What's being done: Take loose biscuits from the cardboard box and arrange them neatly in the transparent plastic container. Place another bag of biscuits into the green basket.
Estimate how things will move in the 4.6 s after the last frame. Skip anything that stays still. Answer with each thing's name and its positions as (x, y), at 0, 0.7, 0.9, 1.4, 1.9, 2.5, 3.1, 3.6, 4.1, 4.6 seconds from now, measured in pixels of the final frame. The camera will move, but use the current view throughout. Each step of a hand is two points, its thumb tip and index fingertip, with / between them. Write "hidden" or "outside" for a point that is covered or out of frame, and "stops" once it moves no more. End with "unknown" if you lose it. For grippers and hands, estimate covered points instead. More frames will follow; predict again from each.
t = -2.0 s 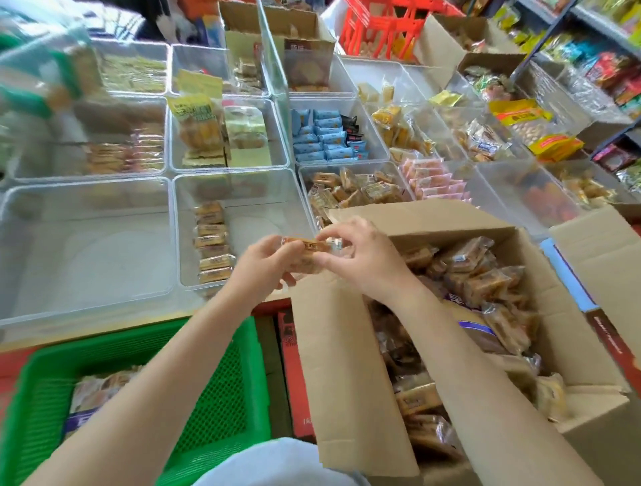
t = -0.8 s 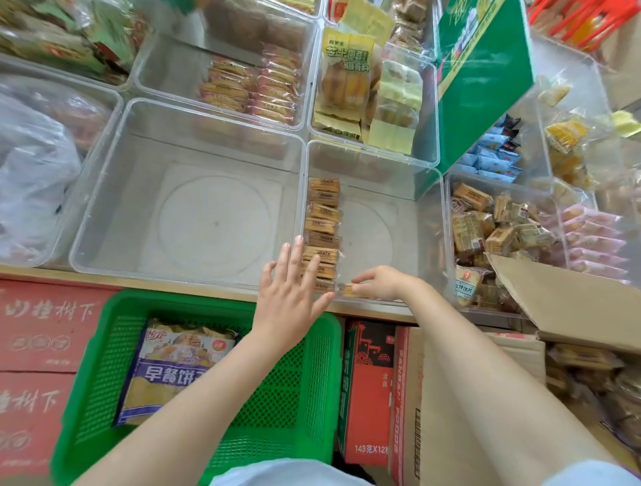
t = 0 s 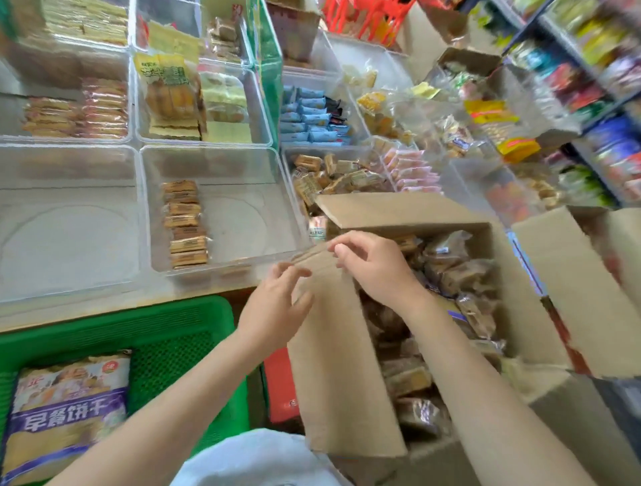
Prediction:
small wrapped biscuit pack: hidden (397, 330) (404, 308) (255, 259) (229, 241) (227, 253) stops
purple breakfast biscuit bag: (451, 315) (451, 315) (451, 315) (451, 315) (451, 315) (451, 315) (451, 315) (421, 313) (426, 299) (432, 285)
left hand: (314, 285)/(313, 265) (378, 321)/(352, 271) (408, 309)/(403, 281) (238, 243)/(235, 235) (182, 258)/(167, 234) (180, 259)/(170, 240) (380, 309)/(359, 259) (371, 312)/(369, 264) stops
right hand: (339, 246)/(330, 249) (411, 332)/(403, 324) (418, 285)/(390, 301) (254, 247)/(253, 242) (229, 240)/(229, 232) (227, 250)/(231, 235) (412, 302)/(409, 306) (421, 333)/(425, 292) (416, 321)/(433, 277) (445, 309)/(454, 274)

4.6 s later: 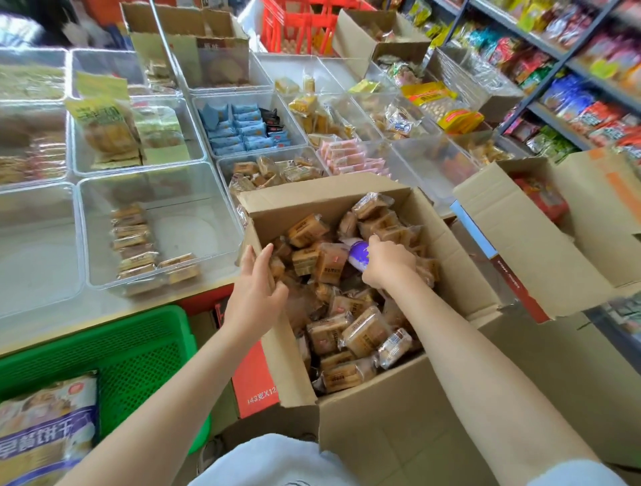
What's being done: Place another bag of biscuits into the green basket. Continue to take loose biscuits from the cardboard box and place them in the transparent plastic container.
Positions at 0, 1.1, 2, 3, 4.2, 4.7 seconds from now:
purple breakfast biscuit bag: (363, 256) (372, 244) (84, 372) (139, 396) stops
purple breakfast biscuit bag: (45, 433) (45, 433) (34, 440) (51, 439) (35, 439) (35, 439)
left hand: (281, 280)/(271, 241) (363, 236)/(349, 222) (49, 413)/(49, 404) (54, 467)/(55, 433) (283, 266)/(259, 232) (284, 267)/(262, 226)
right hand: (369, 273)/(376, 240) (404, 224)/(387, 240) (92, 362)/(123, 340) (150, 389)/(184, 374) (308, 266)/(325, 250) (305, 260)/(313, 251)

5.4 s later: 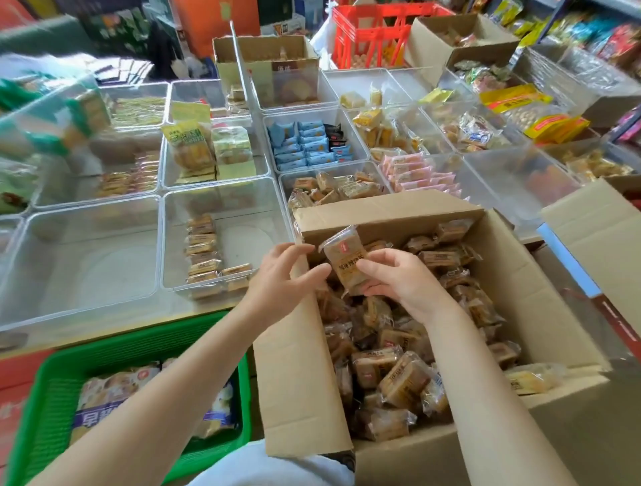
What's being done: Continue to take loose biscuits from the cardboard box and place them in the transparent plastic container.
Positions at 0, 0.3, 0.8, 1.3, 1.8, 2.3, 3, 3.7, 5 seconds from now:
small wrapped biscuit pack: (347, 259) (275, 217) (204, 231) (233, 260) stops
small wrapped biscuit pack: hidden hidden hidden hidden hidden (348, 273) (360, 262) (213, 232) (235, 249)
left hand: (327, 263)/(316, 244) (270, 227)/(267, 212) (187, 267)/(185, 257) (197, 269)/(189, 260) (192, 261)/(189, 256) (322, 274)/(298, 233) (322, 272)/(298, 232) (191, 212)/(205, 216) (181, 267)/(171, 249)
right hand: (357, 261)/(356, 260) (284, 235)/(286, 213) (217, 241)/(214, 226) (235, 262)/(237, 255) (211, 253)/(225, 243) (367, 238)/(355, 238) (368, 253)/(372, 255) (203, 238)/(199, 223) (234, 239)/(244, 235)

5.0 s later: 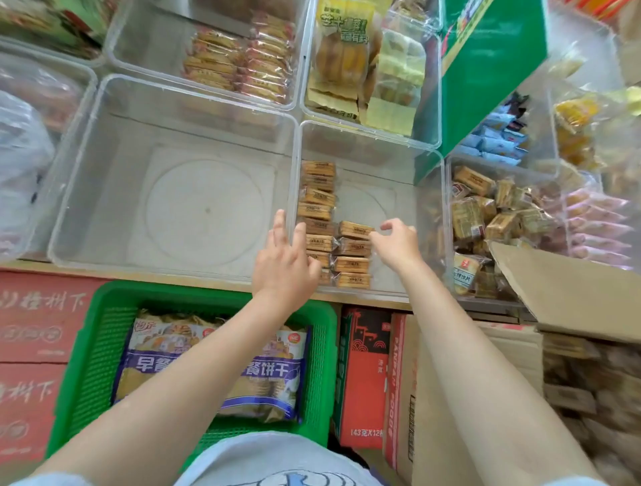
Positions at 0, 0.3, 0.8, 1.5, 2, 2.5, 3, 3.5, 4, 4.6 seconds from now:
small wrapped biscuit pack: hidden hidden (565, 350) (633, 373) (375, 233) (355, 217) stops
left hand: (312, 253)/(299, 218) (396, 298)/(396, 281) (550, 384)/(557, 352) (565, 359)/(536, 354) (361, 251)/(356, 211) (316, 243)/(299, 206) (314, 242)/(301, 203) (316, 243)/(300, 206) (442, 313)/(443, 304) (538, 420)/(576, 373)
right hand: (375, 231)/(382, 225) (541, 270)/(527, 285) (592, 371)/(607, 350) outside/(639, 358) (391, 238)/(389, 217) (359, 222)/(355, 210) (339, 214)/(346, 218) (326, 209)/(331, 196) (505, 261)/(485, 256) (518, 422)/(538, 379)

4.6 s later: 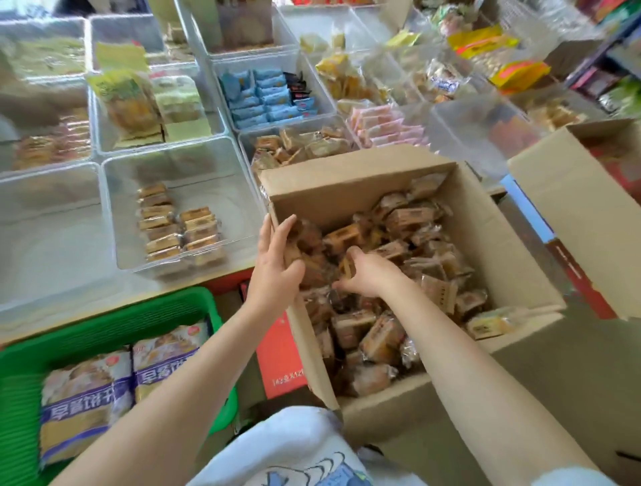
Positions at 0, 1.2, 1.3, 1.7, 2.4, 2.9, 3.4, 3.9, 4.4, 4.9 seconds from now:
small wrapped biscuit pack: (350, 266) (182, 174) (185, 177) (189, 208) (193, 203) stops
small wrapped biscuit pack: (343, 238) hidden hidden hidden hidden (340, 238) (325, 210) (184, 197) (186, 181) (184, 198)
left hand: (298, 260)/(299, 214) (144, 229)/(118, 204) (147, 239)/(124, 215) (147, 241)/(137, 226) (218, 238)/(207, 211) (295, 245)/(287, 206) (292, 239)/(295, 217) (175, 209)/(170, 181) (145, 230)/(117, 202) (147, 232)/(124, 208)
right hand: (334, 282)/(352, 248) (183, 173)/(186, 163) (185, 176)/(187, 167) (196, 200)/(195, 203) (236, 185)/(227, 187) (362, 231)/(353, 212) (333, 194)/(336, 208) (190, 201)/(178, 182) (191, 180)/(190, 174) (195, 199)/(190, 189)

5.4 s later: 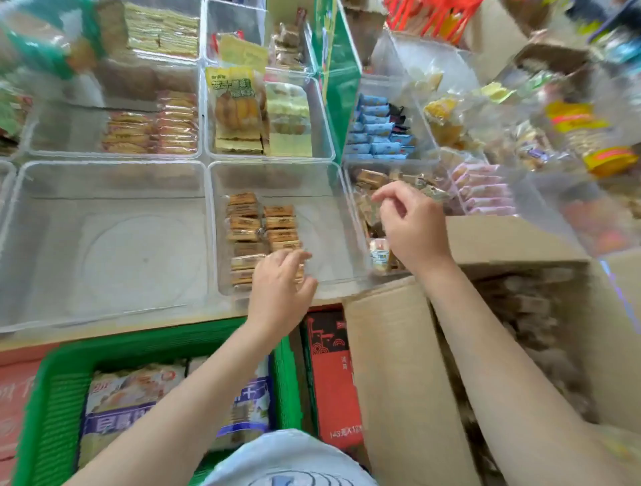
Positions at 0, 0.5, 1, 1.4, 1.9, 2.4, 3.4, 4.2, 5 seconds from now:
small wrapped biscuit pack: hidden (438, 317) (417, 304) (481, 294) (342, 252) (281, 182) (278, 201) stops
small wrapped biscuit pack: hidden hidden hidden hidden hidden hidden hidden (496, 342) (321, 269)
left hand: (313, 275)/(310, 255) (451, 354)/(419, 291) (439, 344)/(420, 291) (461, 351)/(421, 286) (336, 265)/(336, 222) (246, 230)/(223, 194) (409, 327)/(393, 298) (473, 336)/(448, 310) (274, 284)/(265, 285)
right hand: (391, 202)/(374, 203) (444, 325)/(439, 304) (415, 313)/(424, 295) (500, 287)/(483, 284) (347, 253)/(341, 237) (289, 184)/(282, 174) (439, 287)/(428, 289) (511, 324)/(487, 336) (330, 258)/(324, 259)

